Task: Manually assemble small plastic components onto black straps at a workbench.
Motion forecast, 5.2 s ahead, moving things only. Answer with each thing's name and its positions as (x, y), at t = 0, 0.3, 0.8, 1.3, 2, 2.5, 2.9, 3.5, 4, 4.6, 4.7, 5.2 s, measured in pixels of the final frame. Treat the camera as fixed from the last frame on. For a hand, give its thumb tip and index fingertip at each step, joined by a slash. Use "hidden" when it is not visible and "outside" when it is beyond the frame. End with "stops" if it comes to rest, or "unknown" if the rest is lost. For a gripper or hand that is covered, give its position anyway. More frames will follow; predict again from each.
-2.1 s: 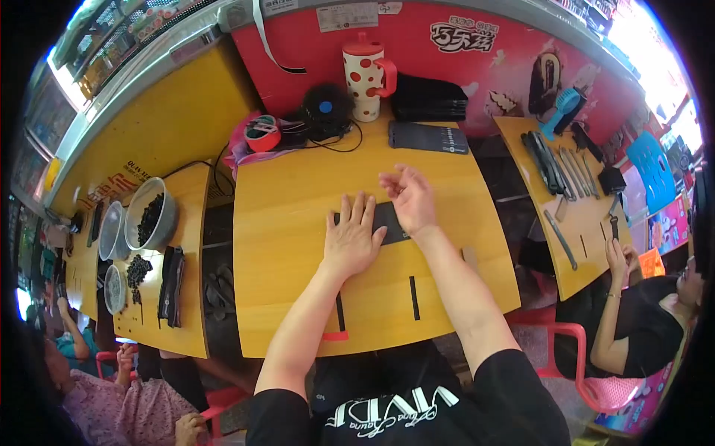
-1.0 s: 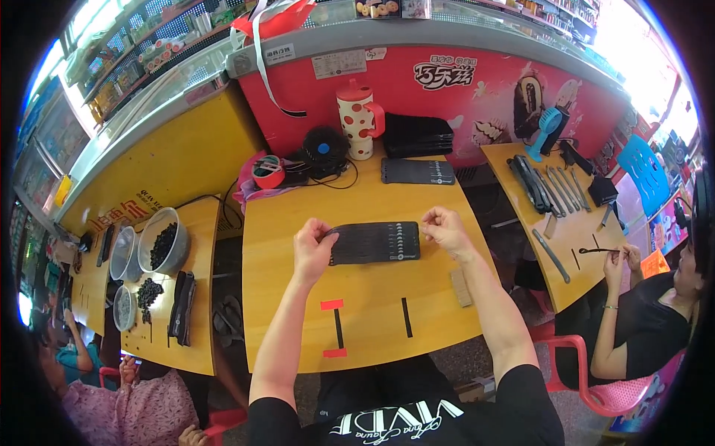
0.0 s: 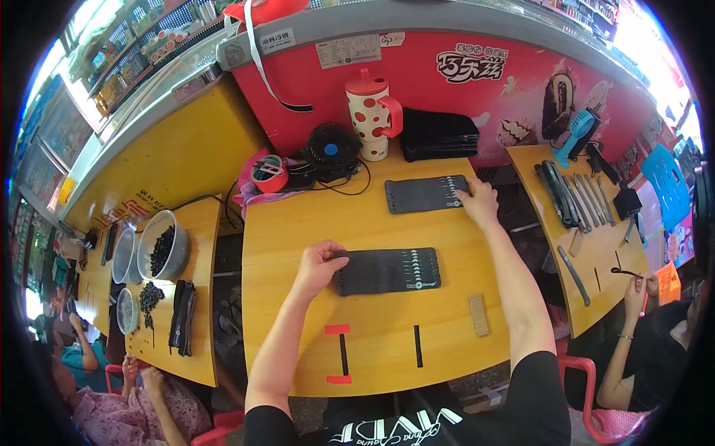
sheet of side-by-side black straps: (387, 271) (391, 269) (394, 311) (398, 305) (410, 266) (416, 260) (431, 191) (427, 194) (423, 198) (427, 196) (427, 194) (447, 180)
sheet of side-by-side black straps: (428, 194) (430, 201) (430, 201) (430, 201) (430, 201) (430, 201) (430, 201) (430, 201) (431, 191) (432, 181) (432, 179) hidden
left hand: (347, 259)/(347, 253) (349, 255)/(349, 248) (338, 307)/(347, 289) (358, 305)/(350, 291) (358, 264)/(350, 245) (376, 253)/(373, 237) (395, 188)/(390, 185) (388, 189)/(381, 183) (390, 191)/(381, 191) (391, 200)/(392, 186) (393, 201)/(395, 189) (422, 178)/(421, 180)
right hand: (459, 194)/(467, 180) (446, 227)/(448, 206) (449, 296)/(451, 284) (435, 300)/(435, 277) (450, 260)/(456, 241) (457, 257)/(459, 245) (463, 186)/(467, 169) (459, 192)/(469, 186) (454, 199)/(467, 192) (454, 197)/(457, 189) (454, 195)/(457, 186) (476, 182)/(485, 164)

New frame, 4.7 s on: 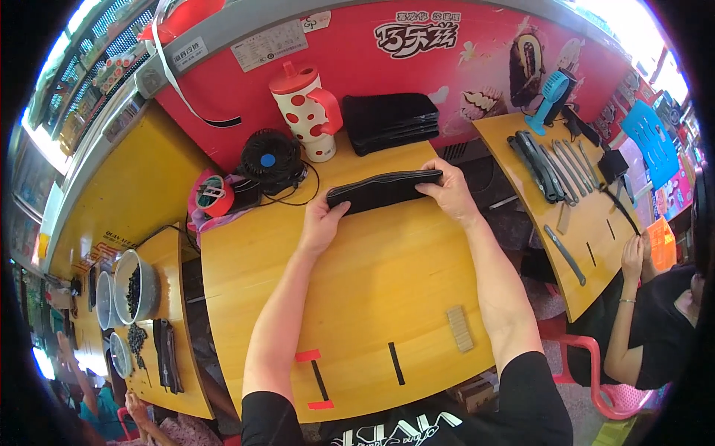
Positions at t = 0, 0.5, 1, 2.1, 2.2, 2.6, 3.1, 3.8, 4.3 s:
sheet of side-by-side black straps: (384, 192) (407, 170) (405, 168) stops
thin metal pin tool with black grip: hidden hidden hidden hidden hidden hidden hidden (453, 248) (448, 233)
left hand: (349, 204)/(350, 190) (380, 173)/(379, 174) (376, 174)/(362, 183) (313, 289)/(302, 269) (277, 315)/(264, 302) (280, 309)/(267, 302) (282, 308)/(269, 299) (272, 317)/(263, 311) (470, 402)/(475, 378)
right hand: (417, 187)/(420, 176) (442, 167)/(450, 145) (431, 170)/(443, 144) (439, 165)/(445, 141) (437, 162)/(443, 142) (452, 160)/(460, 148) (469, 193)/(467, 193) (428, 287)/(426, 280) (456, 237)/(456, 235)

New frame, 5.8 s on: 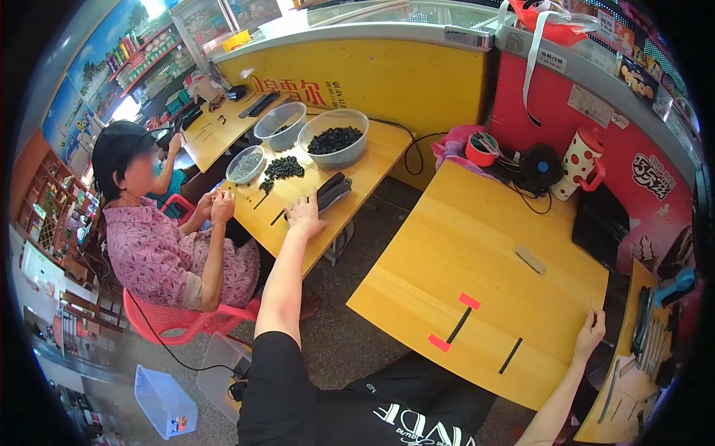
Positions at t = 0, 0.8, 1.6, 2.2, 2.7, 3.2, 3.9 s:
bundle of black and grey straps: (324, 196) (372, 194) (331, 216) (319, 211) (316, 212) (316, 212) (281, 205)
left hand: (327, 225)/(311, 187) (357, 214)/(352, 195) (324, 230)/(316, 214) (310, 233)/(308, 226) (310, 233)/(302, 226) (323, 203)/(313, 204) (267, 193)/(269, 199)

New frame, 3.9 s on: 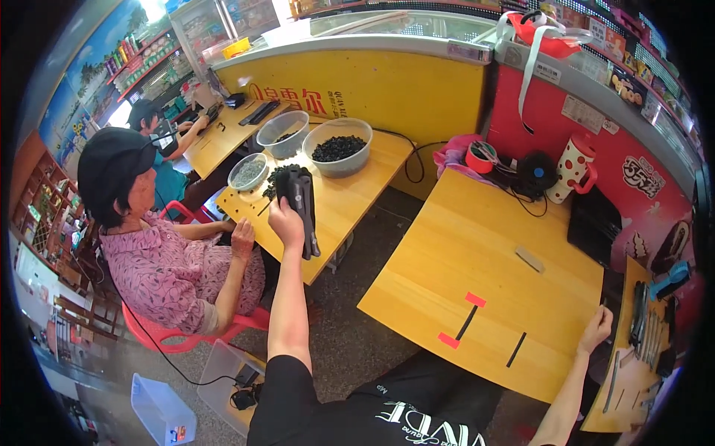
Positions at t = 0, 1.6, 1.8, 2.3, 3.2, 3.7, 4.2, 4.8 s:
thin metal pin tool with black grip: hidden hidden hidden hidden (477, 345) hidden hidden (458, 398)
bundle of black and grey straps: (297, 210) (454, 382) (464, 393) (507, 399) (411, 332) (342, 198) (341, 198) (350, 205)
single black strap: hidden (344, 324) (379, 351) (333, 322) (369, 340) hidden hidden (386, 303)
left hand: (283, 198)/(284, 204) (322, 282)/(339, 288) (377, 312)/(389, 323) (324, 283)/(335, 290) (399, 360)/(394, 333) (339, 212)/(338, 206) (344, 214)/(331, 204) (424, 286)/(419, 288)
right hand: (597, 308)/(596, 309) (441, 396)/(459, 358) (449, 419)/(464, 375) (512, 425)/(522, 375) (435, 354)/(442, 325) (439, 398)/(443, 392) (441, 395)/(444, 389) (452, 404)/(458, 389)

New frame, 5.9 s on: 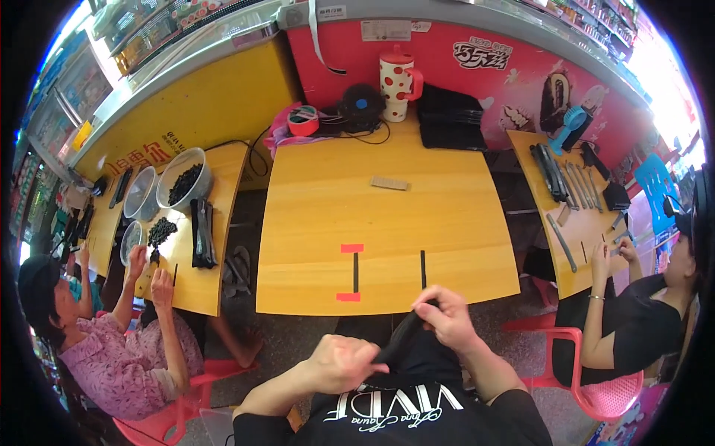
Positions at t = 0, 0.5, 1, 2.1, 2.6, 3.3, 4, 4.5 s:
thin metal pin tool with black grip: hidden hidden hidden (437, 337) (419, 327) (393, 312) (428, 308) (400, 312)
single black strap: (400, 337) (388, 361) (398, 333) (388, 318) (373, 322) (373, 326) (383, 321) (381, 329)
left hand: (385, 369)/(367, 362) (350, 383)/(369, 389) (378, 364)/(372, 356) (389, 325)/(404, 320) (375, 313)/(383, 311) (381, 317)/(389, 307) (403, 330)/(402, 332) (385, 314)/(400, 312)
right hand: (413, 308)/(417, 306) (422, 360)/(422, 350) (435, 302)/(434, 301) (415, 310)/(411, 297) (411, 339)/(400, 327) (406, 315)/(399, 310) (473, 289)/(466, 276) (408, 318)/(404, 306)

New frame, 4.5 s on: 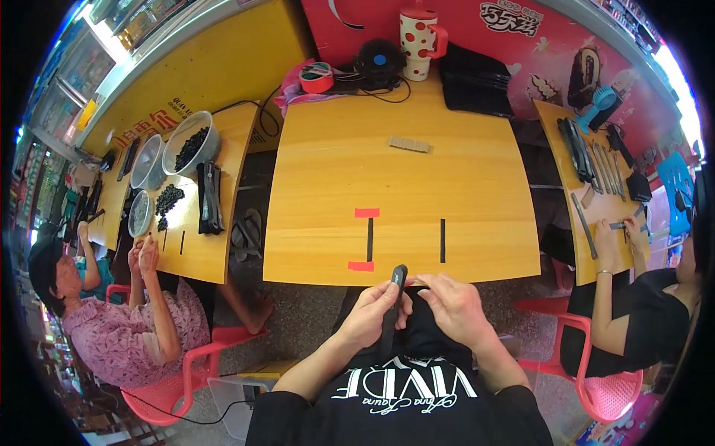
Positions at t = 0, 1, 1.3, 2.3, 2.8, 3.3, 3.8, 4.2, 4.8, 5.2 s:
thin metal pin tool with black grip: (416, 285) (408, 290) (408, 292) (427, 291) (403, 287) (402, 285) (402, 292) (417, 285) (414, 288) (397, 286)
left hand: (399, 287)/(416, 286) (394, 291)/(406, 293) (397, 297)/(407, 301) (405, 305)/(409, 311) (379, 287)/(400, 292) (384, 292)/(401, 294) (395, 301)/(398, 296) (400, 295)/(407, 300) (399, 292)/(408, 290) (380, 284)/(392, 280)
right hand: (424, 293)/(420, 280) (422, 300)/(414, 291) (419, 302)/(411, 286) (409, 309)/(415, 279) (409, 295)/(407, 285) (413, 291)/(409, 283) (403, 298)/(414, 295) (407, 291)/(419, 286) (410, 286)/(409, 282) (397, 284)/(398, 263)

